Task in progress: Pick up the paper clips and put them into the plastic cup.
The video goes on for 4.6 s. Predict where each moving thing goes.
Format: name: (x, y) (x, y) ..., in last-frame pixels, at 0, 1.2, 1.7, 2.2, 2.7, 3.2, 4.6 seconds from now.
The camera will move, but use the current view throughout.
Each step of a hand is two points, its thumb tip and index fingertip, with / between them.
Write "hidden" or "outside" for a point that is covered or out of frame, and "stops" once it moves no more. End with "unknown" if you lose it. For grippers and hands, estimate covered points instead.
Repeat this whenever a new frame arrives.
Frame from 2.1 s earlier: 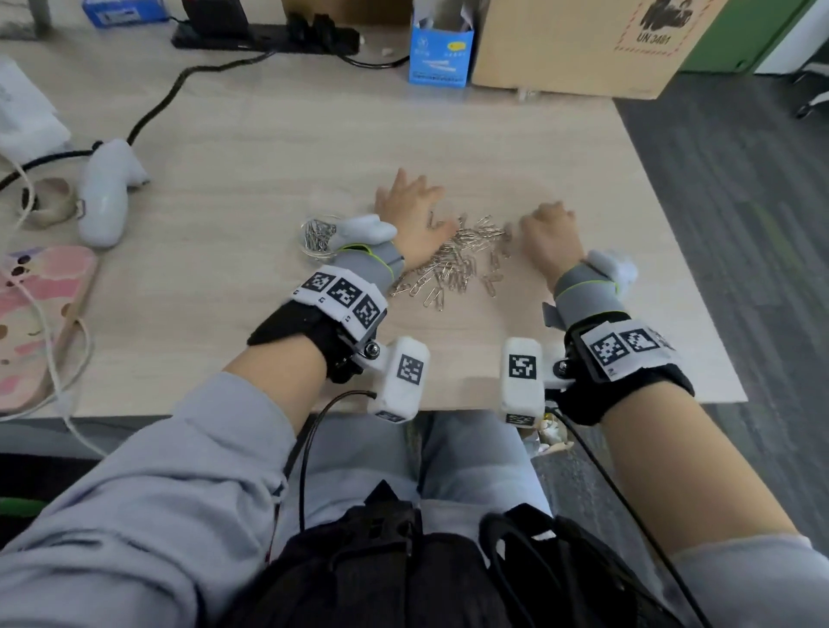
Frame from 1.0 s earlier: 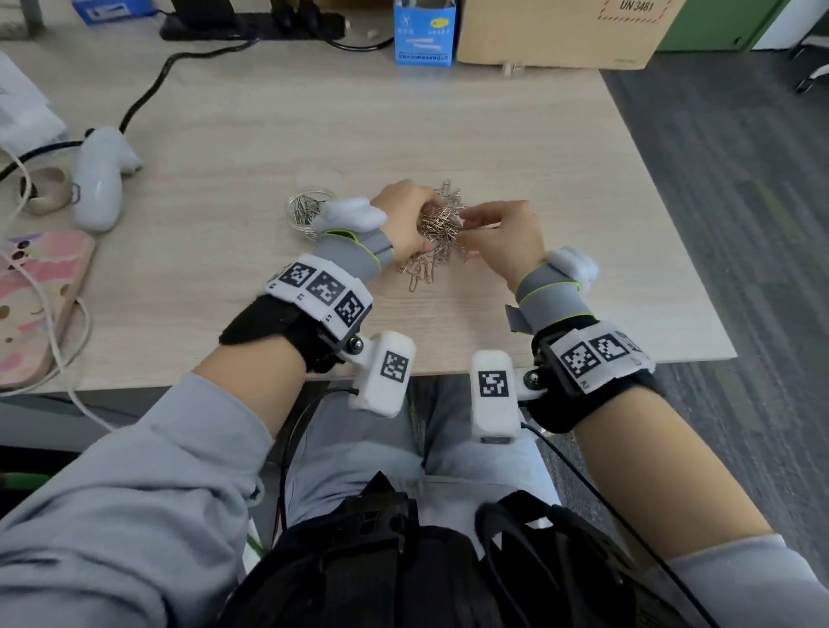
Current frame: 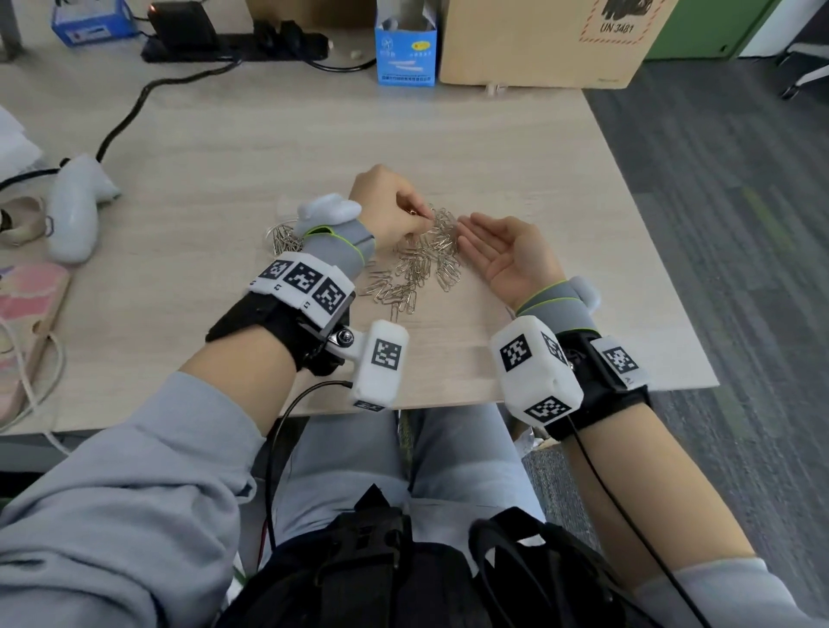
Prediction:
pile of silver paper clips: (422, 256) (500, 238) (492, 246) (511, 250) (530, 258) (503, 255) (426, 232)
left hand: (432, 225)/(433, 215) (454, 274)/(452, 254) (463, 233)/(459, 222) (497, 217)/(514, 207) (500, 286)/(488, 258) (436, 304)/(438, 253) (412, 218)/(413, 203)
right hand: (487, 228)/(470, 220) (503, 215)/(478, 209) (496, 219)/(473, 216) (509, 224)/(495, 213) (533, 229)/(519, 225) (501, 229)/(487, 222) (415, 209)/(393, 203)

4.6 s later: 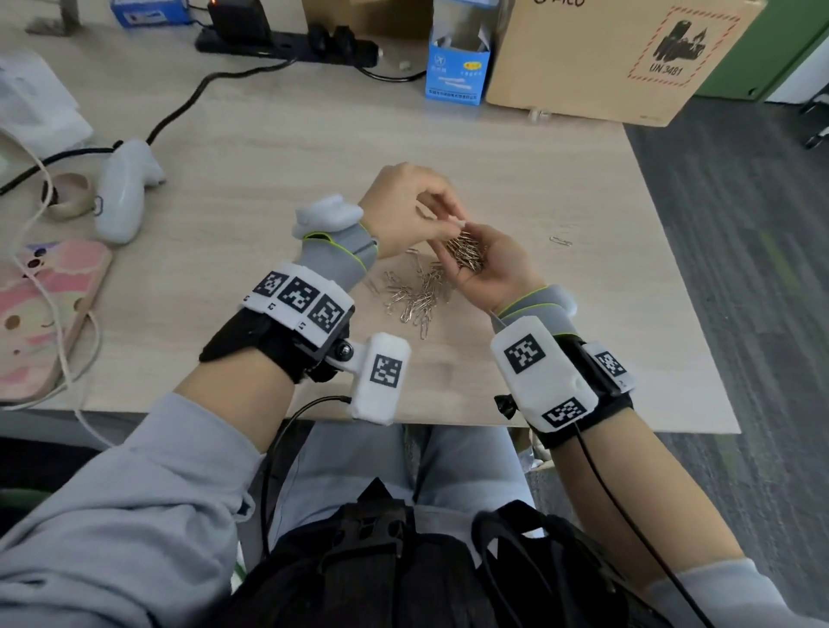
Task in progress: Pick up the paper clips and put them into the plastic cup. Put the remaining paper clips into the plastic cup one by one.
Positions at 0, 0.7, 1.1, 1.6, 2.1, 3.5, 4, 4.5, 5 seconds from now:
pile of silver paper clips: (465, 249) (394, 241) (377, 239) (407, 298) (407, 298) (407, 298) (438, 291) (441, 295) (443, 283)
left hand: (460, 236)/(461, 222) (375, 277)/(356, 225) (377, 277)/(361, 224) (375, 280)/(353, 224) (365, 254)/(358, 237) (455, 290)/(438, 248) (408, 319)/(408, 264) (429, 333)/(432, 265) (435, 294)/(436, 273)
right hand: (459, 226)/(439, 218) (392, 209)/(358, 217) (389, 198)/(358, 225) (371, 186)/(347, 219) (396, 213)/(374, 221) (504, 269)/(512, 282) (476, 296)/(486, 268) (455, 307)/(484, 269) (437, 297)/(449, 273)

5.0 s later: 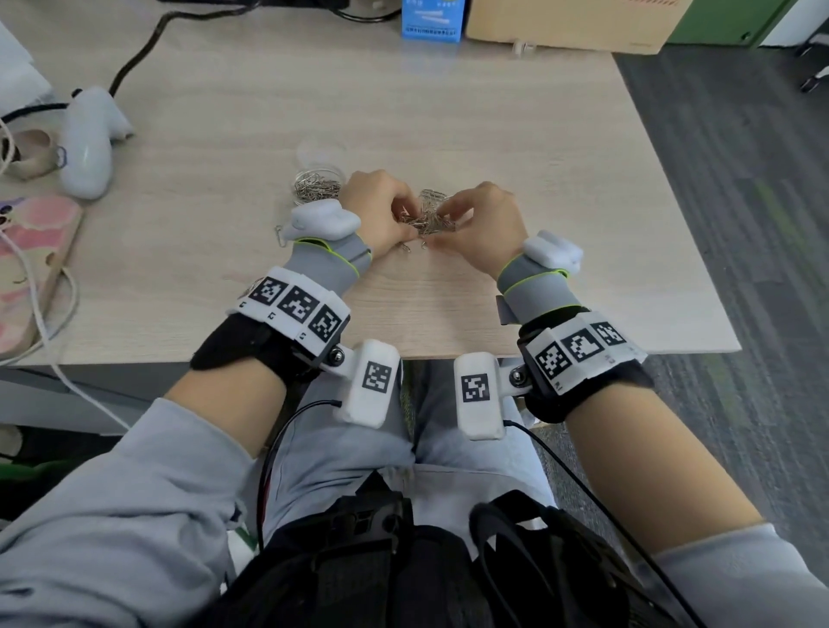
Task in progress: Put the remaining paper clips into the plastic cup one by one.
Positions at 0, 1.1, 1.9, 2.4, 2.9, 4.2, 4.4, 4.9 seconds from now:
pile of silver paper clips: (429, 216) (316, 165) (401, 244) (401, 244) (401, 244) (434, 226) (431, 222) (422, 211)
left hand: (421, 232)/(421, 212) (317, 176)/(321, 155) (293, 234)/(276, 234) (294, 176)/(279, 179) (300, 161)/(302, 155) (434, 244)/(428, 216) (426, 228)/(423, 215) (419, 205)/(412, 195)
right hand: (423, 235)/(436, 211) (340, 166)/(339, 164) (371, 197)/(374, 194) (368, 187)/(372, 189) (342, 159)/(342, 164) (428, 254)/(441, 209) (427, 234)/(433, 213) (437, 216)/(436, 214)

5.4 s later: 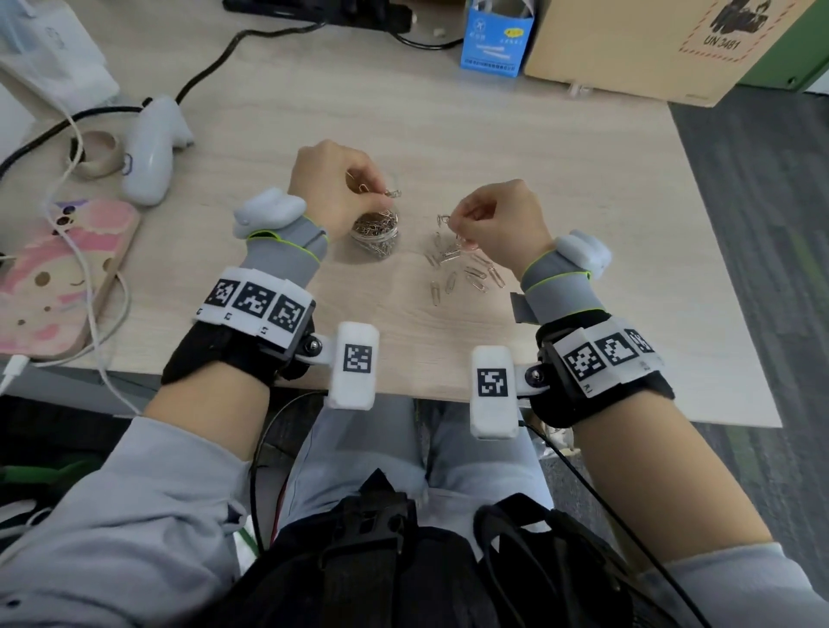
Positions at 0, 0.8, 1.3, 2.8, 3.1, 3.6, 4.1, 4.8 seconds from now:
pile of silver paper clips: (462, 265) (462, 265) (462, 265) (469, 259) (466, 259) (463, 259) (383, 204) (435, 264)
left hand: (396, 201)/(388, 189) (365, 198)/(370, 190) (371, 198)/(372, 191) (463, 275)/(457, 259) (458, 274)/(448, 268) (463, 261)/(456, 259) (397, 179)/(390, 180) (356, 189)/(357, 183)
right hand: (459, 223)/(456, 226) (395, 199)/(387, 193) (418, 196)/(422, 198) (467, 272)/(474, 257) (473, 267)/(473, 264) (481, 257)/(483, 258) (427, 209)/(435, 210) (381, 194)/(389, 196)

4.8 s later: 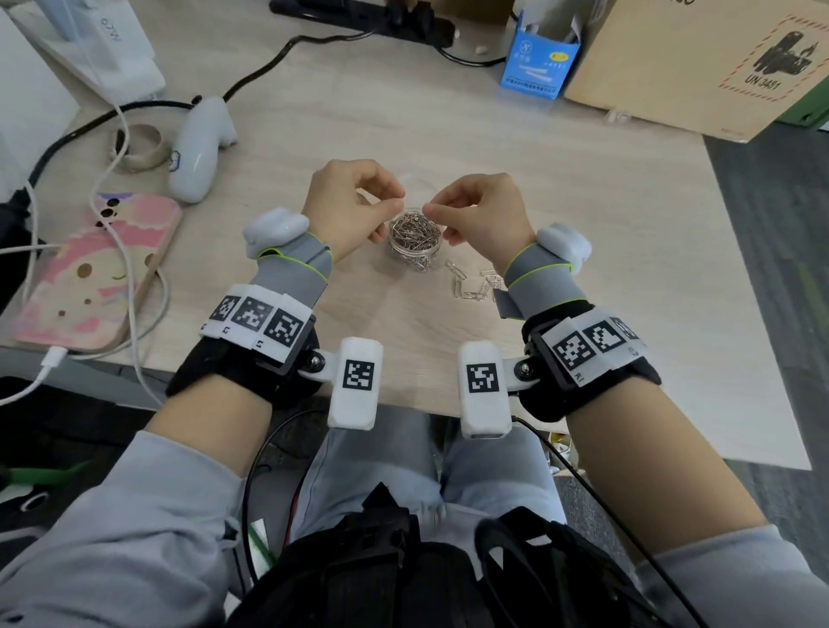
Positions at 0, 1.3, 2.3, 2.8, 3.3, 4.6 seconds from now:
pile of silver paper clips: (471, 281) (499, 282) (508, 286) (458, 288) (458, 288) (465, 292)
left hand: (400, 201)/(401, 195) (512, 312)/(504, 276) (497, 284)/(482, 284) (492, 244)/(481, 240) (419, 218)/(413, 215) (449, 286)/(453, 281)
right hand: (424, 208)/(431, 210) (500, 298)/(509, 267) (528, 299)/(530, 294) (515, 271)/(518, 265) (477, 247)/(481, 239) (473, 297)/(475, 289)

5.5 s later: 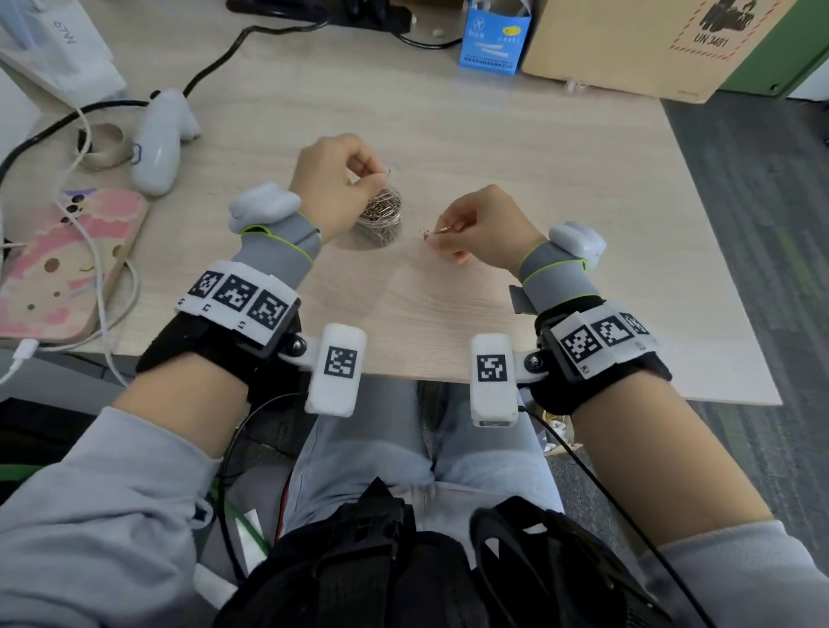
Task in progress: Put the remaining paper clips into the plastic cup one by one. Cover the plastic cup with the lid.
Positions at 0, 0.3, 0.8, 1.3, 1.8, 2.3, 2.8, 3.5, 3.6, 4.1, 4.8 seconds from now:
pile of silver paper clips: (434, 233) (384, 186) (377, 208) (377, 208) (377, 208) (377, 208) (377, 208) (377, 208) (377, 208) (367, 213) (375, 199)
clear round plastic lid: (381, 172) (381, 172) (381, 172) (381, 172) (381, 172) (381, 172) (381, 172) (440, 169) (440, 165) (384, 194) (381, 193)
left hand: (382, 176)/(381, 174) (372, 184)/(373, 181) (367, 185)/(378, 179) (375, 182)/(375, 175) (349, 176)/(358, 177) (348, 183)/(357, 189) (355, 183)/(361, 194) (335, 199)/(356, 195) (339, 222)/(360, 195) (400, 244)/(371, 202) (393, 234)/(382, 197)
right hand: (432, 244)/(440, 245) (387, 191)/(402, 188) (427, 157)/(425, 169) (459, 207)/(469, 212) (434, 223)/(447, 228) (367, 192)/(388, 195) (390, 169)/(414, 184) (442, 176)/(438, 157) (426, 177)/(421, 165) (389, 215)/(395, 190) (376, 210)/(381, 166)

